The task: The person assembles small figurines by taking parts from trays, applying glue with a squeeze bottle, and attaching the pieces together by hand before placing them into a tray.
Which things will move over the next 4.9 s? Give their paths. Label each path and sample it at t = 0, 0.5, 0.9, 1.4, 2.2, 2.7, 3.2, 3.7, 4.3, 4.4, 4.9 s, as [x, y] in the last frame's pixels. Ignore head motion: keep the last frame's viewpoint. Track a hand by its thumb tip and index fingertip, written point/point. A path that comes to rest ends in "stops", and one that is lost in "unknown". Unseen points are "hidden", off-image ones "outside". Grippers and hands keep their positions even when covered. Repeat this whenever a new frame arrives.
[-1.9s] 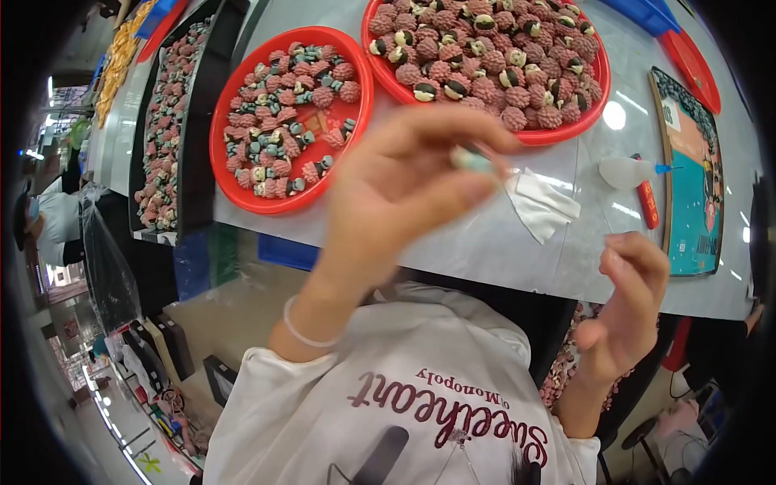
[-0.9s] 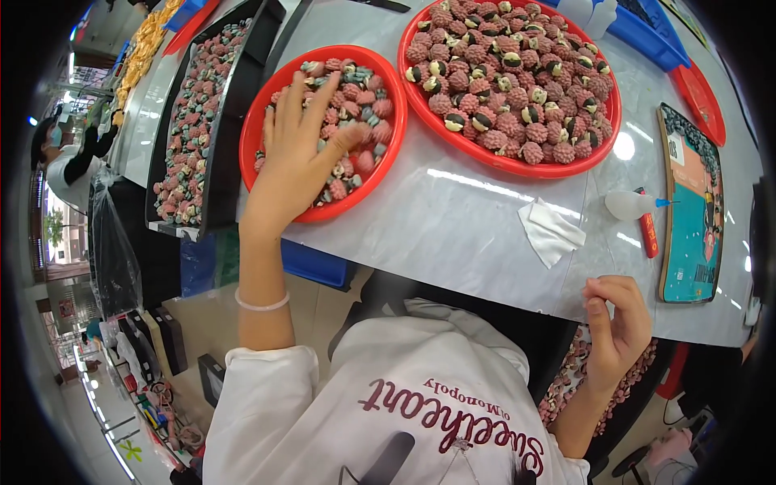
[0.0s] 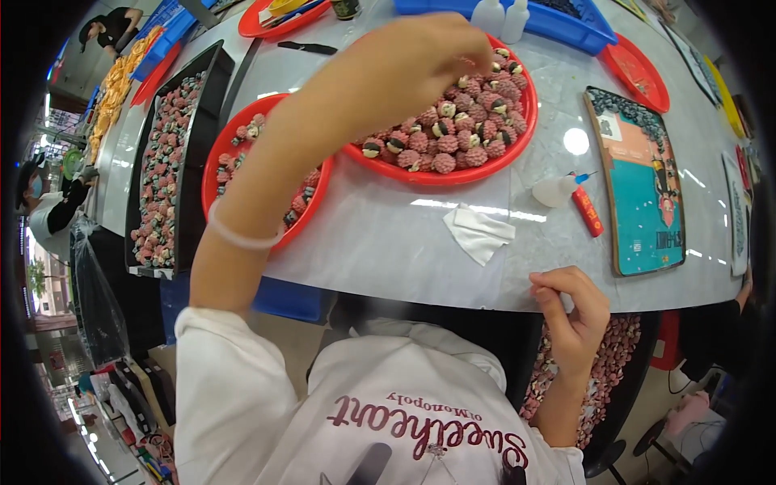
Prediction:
pink, black and cream figurine head: hidden [462, 174] [483, 263] [479, 249] [479, 253] [479, 254] [472, 253] [481, 263] [482, 275] [488, 281] [498, 299]
gray and black figurine body: hidden hidden hidden hidden hidden hidden hidden hidden [583, 278] [564, 289] [528, 309]
glue squeeze bottle with blue needle tip: [555, 190] [555, 190] [588, 242] [590, 253] [549, 287] [607, 256] [555, 203] stops
left hand: [444, 68]/[446, 59] [454, 180]/[470, 152] [472, 274]/[482, 246] [475, 248]/[485, 229] [481, 256]/[481, 237] [468, 254]/[482, 237] [468, 249]/[470, 239] [479, 258]/[481, 252] [470, 273]/[486, 254] [481, 283]/[490, 261] [497, 306]/[492, 272]
right hand: [543, 289]/[540, 281] [570, 217]/[575, 189] [606, 251]/[593, 223] [623, 268]/[617, 224] [524, 354]/[589, 277] [617, 304]/[635, 254] [581, 205]/[593, 175] [612, 140]/[614, 132] [589, 293]/[591, 265] [575, 300]/[576, 272] [512, 329]/[544, 298]

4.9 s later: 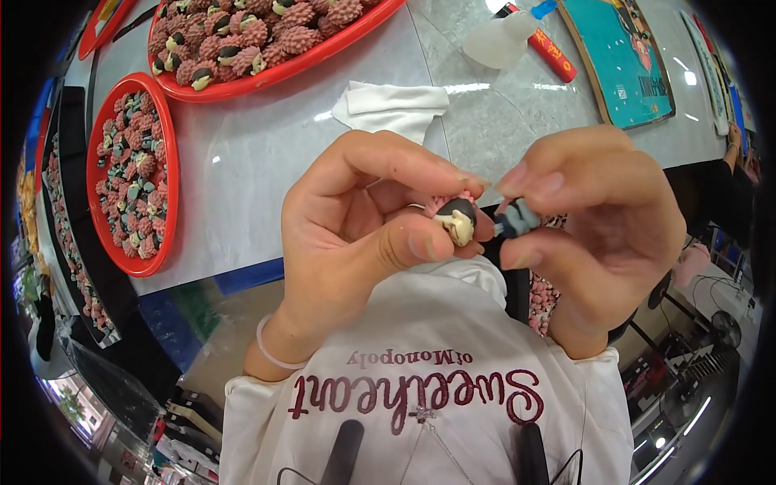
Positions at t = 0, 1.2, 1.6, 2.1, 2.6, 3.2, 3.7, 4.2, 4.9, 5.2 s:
pink, black and cream figurine head: [455, 218] [141, 160] hidden hidden hidden hidden hidden hidden hidden hidden
gray and black figurine body: [517, 219] [155, 157] hidden hidden hidden hidden hidden hidden hidden hidden
teal and orange printed metal tray: [616, 42] [616, 42] [616, 42] [616, 42] [616, 42] [583, 31] [581, 33] [587, 34] [594, 26] [598, 23]
left hand: [453, 244]/[432, 167] [182, 168]/[157, 129] [153, 161]/[130, 122] [141, 175]/[125, 128] outside outside [314, 226]/[323, 210] [333, 227]/[344, 223] stops
right hand: [497, 258]/[542, 194] [445, 469]/[373, 350] unknown

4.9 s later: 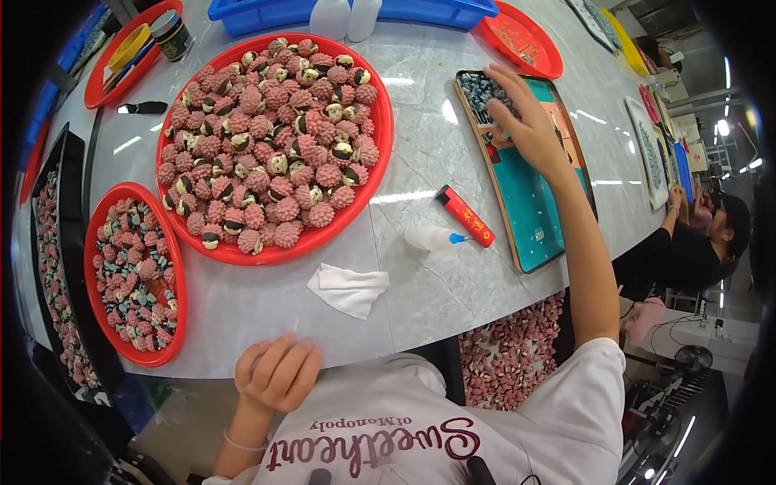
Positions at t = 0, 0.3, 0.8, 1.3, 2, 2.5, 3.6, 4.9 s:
teal and orange printed metal tray: [526, 167] [528, 168] [525, 169] [525, 169] [525, 169] [525, 169] [514, 205] [517, 174]
pile of gray and black figurine bodies: [487, 95] [492, 113] [498, 137] [503, 144] [526, 206] [523, 211] [545, 278] [520, 224]
right hand: [496, 105]/[495, 73] [492, 111]/[487, 74] [494, 130]/[481, 99] [489, 121]/[475, 103] [533, 180]/[520, 150] [525, 184]/[502, 157] [521, 313]/[523, 276] [560, 227]/[572, 199]

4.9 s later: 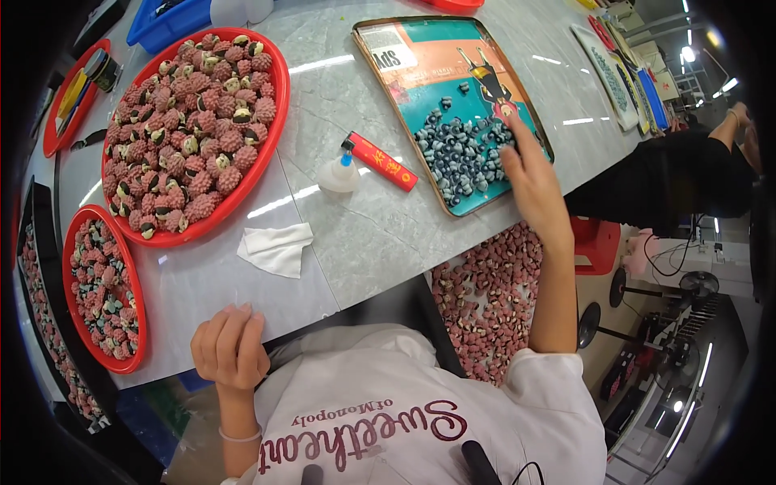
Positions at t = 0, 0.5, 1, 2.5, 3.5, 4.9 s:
pile of gray and black figurine bodies: [464, 155] [464, 155] [450, 157] [436, 145] [429, 136] [461, 135]
left hand: [245, 327]/[255, 316] [245, 326]/[254, 316] [247, 330]/[253, 318] [245, 327]/[251, 314] [130, 239]/[132, 206] [160, 136]/[153, 118]
right hand: [511, 149]/[520, 119] [485, 105]/[479, 73] [472, 158]/[466, 113] [443, 152]/[463, 104] [424, 151]/[419, 105] [376, 181]/[365, 149]

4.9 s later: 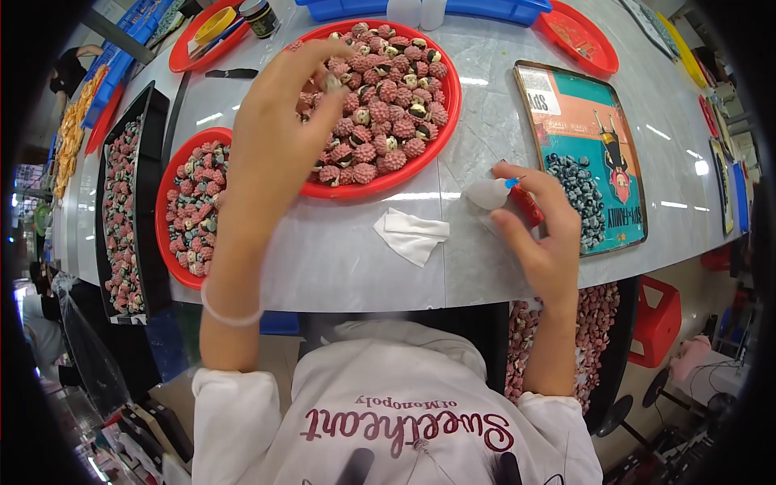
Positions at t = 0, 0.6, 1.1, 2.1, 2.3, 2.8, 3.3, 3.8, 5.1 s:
pink, black and cream figurine head: [330, 81] [420, 247] [422, 249] [431, 239] [434, 241] [436, 238] [434, 244] [438, 244] [430, 256]
glue squeeze bottle with blue needle tip: [489, 193] [538, 223] [533, 217] [512, 221] [511, 221] [505, 221] stops
left hand: [341, 98]/[337, 79] [421, 262]/[427, 237] [424, 257]/[433, 235] [428, 241]/[438, 221] [428, 245]/[438, 224] [427, 243]/[436, 221] [426, 245]/[435, 220] [428, 249]/[440, 226] [431, 264]/[443, 244]
right hand: [512, 207]/[513, 177] [548, 234]/[553, 199] [539, 230]/[553, 201] [516, 219]/[522, 192] [512, 221]/[520, 194] [509, 221]/[514, 194] [505, 219]/[510, 192] [504, 219]/[511, 192] [508, 218]/[518, 194]

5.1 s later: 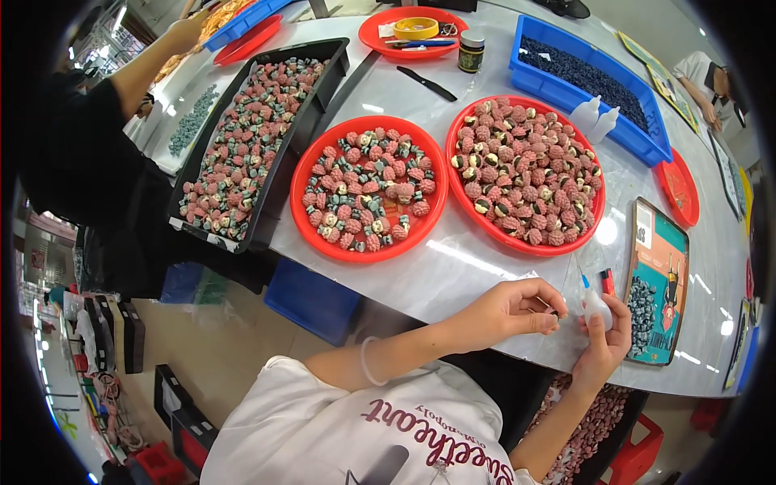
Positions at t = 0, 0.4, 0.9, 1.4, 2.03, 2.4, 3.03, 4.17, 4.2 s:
glue squeeze bottle with blue needle tip: [595, 309] [599, 314] [619, 319] [619, 323] [607, 346] [604, 353] [582, 290] stops
left hand: [554, 323]/[561, 312] [555, 325]/[561, 317] [546, 314]/[557, 308] [540, 309]/[547, 298] [540, 315]/[548, 302] [546, 310]/[546, 297] [536, 311]/[536, 300] [538, 324]/[538, 308] [541, 321]/[539, 306]
right hand: [598, 312]/[607, 297] [600, 313]/[608, 298] [627, 328]/[628, 307] [637, 328]/[625, 307] [585, 378]/[622, 340] [593, 377]/[626, 339] [580, 304]/[600, 285] [645, 311]/[648, 305] [644, 311]/[647, 305]

